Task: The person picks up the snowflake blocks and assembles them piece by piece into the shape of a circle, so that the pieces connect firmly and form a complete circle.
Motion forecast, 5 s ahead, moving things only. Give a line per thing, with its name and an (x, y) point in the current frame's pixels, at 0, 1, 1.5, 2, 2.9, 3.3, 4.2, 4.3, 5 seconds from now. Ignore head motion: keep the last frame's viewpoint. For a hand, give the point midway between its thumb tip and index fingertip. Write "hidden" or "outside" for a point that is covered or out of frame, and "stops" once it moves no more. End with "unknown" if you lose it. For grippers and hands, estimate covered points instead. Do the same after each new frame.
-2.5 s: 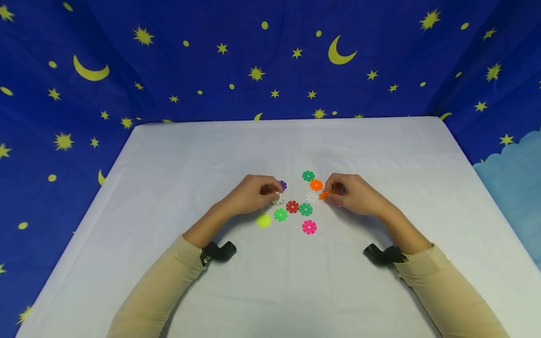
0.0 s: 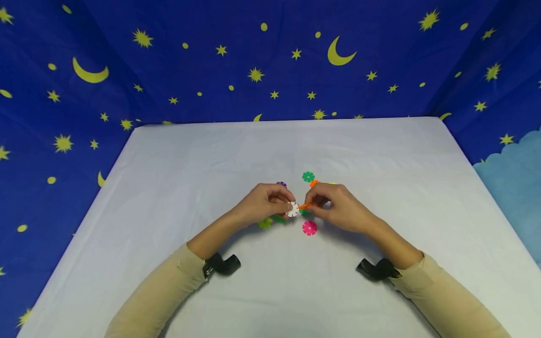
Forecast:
orange snowflake block: (304, 207) (304, 207) (303, 208) (299, 211) (301, 206) (300, 207) (294, 203) stops
right hand: (305, 210) (302, 211) (301, 212) (300, 215) (301, 208) (301, 209) (334, 184) (334, 184) (333, 190)

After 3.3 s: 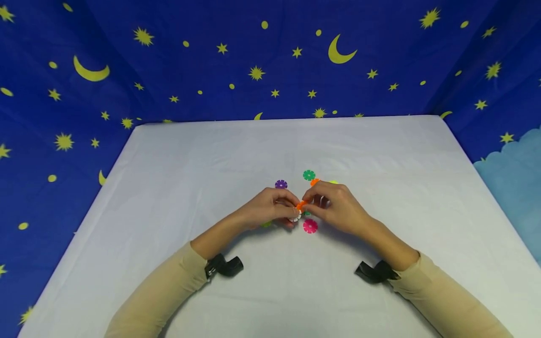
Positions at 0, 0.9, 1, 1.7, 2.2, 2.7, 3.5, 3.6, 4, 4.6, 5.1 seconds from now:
white snowflake block: (296, 216) hidden hidden hidden hidden hidden hidden hidden hidden hidden (285, 210)
yellow snowflake block: (334, 183) (334, 183) (333, 186) (335, 189) (336, 189) (322, 193) (307, 204) (306, 204) (304, 205) (302, 208) (305, 203)
left hand: (298, 211) (292, 200) stops
right hand: (302, 207) (334, 182) (335, 183) (334, 189) (334, 190) (320, 196) (305, 208) (304, 209) (301, 209) (301, 213) (304, 207)

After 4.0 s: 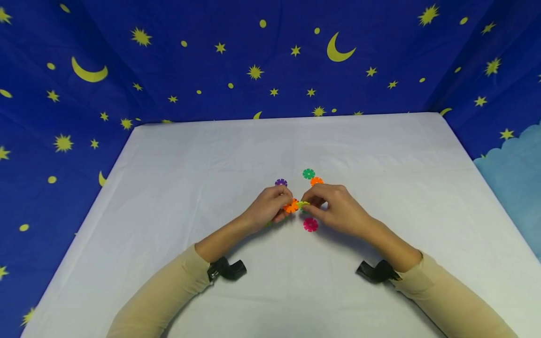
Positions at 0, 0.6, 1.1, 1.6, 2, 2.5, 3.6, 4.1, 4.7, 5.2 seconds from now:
white snowflake block: hidden hidden (284, 209) (285, 215) (288, 219) (289, 221) (291, 225) stops
white snowflake block: (311, 195) (311, 195) (311, 195) (311, 195) (311, 195) (311, 195) (319, 203) (315, 196) (311, 198) (308, 201)
right hand: (301, 208) (300, 212) (303, 206) (305, 206) (306, 205) (316, 196) (317, 205) (313, 200) (307, 202) (307, 204)

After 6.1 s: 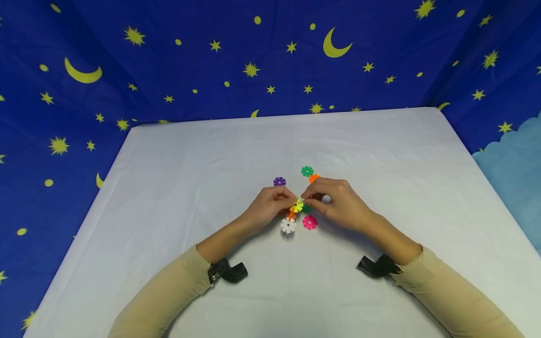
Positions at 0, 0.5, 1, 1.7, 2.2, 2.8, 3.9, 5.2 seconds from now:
white snowflake block: (288, 225) (288, 224) (286, 221) (284, 220) (279, 217) (279, 218) stops
orange snowflake block: (292, 215) (291, 213) (289, 211) (288, 209) (283, 207) (283, 208) (281, 209) (282, 212)
teal snowflake block: (306, 208) (306, 208) (306, 208) (307, 208) (309, 199) (311, 198) (308, 201) (307, 206)
right hand: (302, 203) (309, 196) (307, 203) (307, 207) (309, 195) (308, 193) (304, 197) (303, 201)

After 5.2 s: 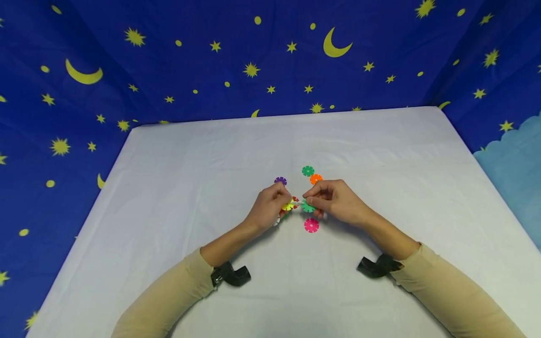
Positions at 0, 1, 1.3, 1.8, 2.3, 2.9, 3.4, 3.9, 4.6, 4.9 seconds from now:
white snowflake block: (277, 221) (278, 222) (279, 222) (279, 221) (284, 234) (281, 230) (290, 230) (291, 230) (288, 232) (287, 232)
orange snowflake block: (282, 212) (282, 213) (284, 215) (285, 214) (286, 224) stops
teal snowflake block: (308, 206) (308, 205) (308, 207) (310, 203) (308, 201) (299, 194) stops
pink snowflake block: hidden hidden hidden hidden hidden hidden (342, 196) (342, 195) (336, 192) (324, 191)
right hand: (304, 201) (304, 201) (304, 203) (305, 195) (305, 195) (311, 186) (328, 187) (342, 197) (336, 195) (326, 191)

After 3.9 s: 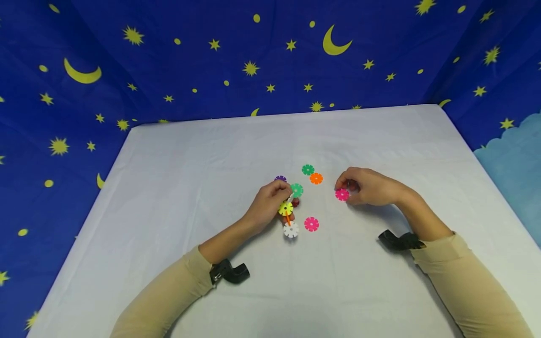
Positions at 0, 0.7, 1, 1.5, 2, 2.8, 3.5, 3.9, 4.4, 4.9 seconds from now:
white snowflake block: (291, 229) (288, 231) (287, 231) (283, 231) (282, 232) (281, 235) (284, 237) (289, 242) (296, 238) (295, 237)
orange snowflake block: (287, 220) (285, 220) (285, 221) (283, 221) (282, 222) (281, 225) (283, 226) (286, 231) (292, 228) (291, 227)
white snowflake block: (290, 197) (290, 199) (290, 199) (291, 200) (290, 202) (288, 205) (290, 207) (289, 209) (288, 205) (287, 204)
teal snowflake block: (297, 191) (297, 192) (298, 193) (298, 194) (299, 197) (297, 201) (298, 201) (296, 205) (293, 200) (293, 198)
pink snowflake block: (342, 193) (336, 191) (324, 190) (314, 193) (309, 196) (307, 201) (306, 200) (306, 200) (303, 192) (300, 190)
right hand: (342, 195) (336, 193) (326, 189) (315, 194) (310, 198) (306, 204) (304, 204) (304, 202) (306, 203) (308, 224)

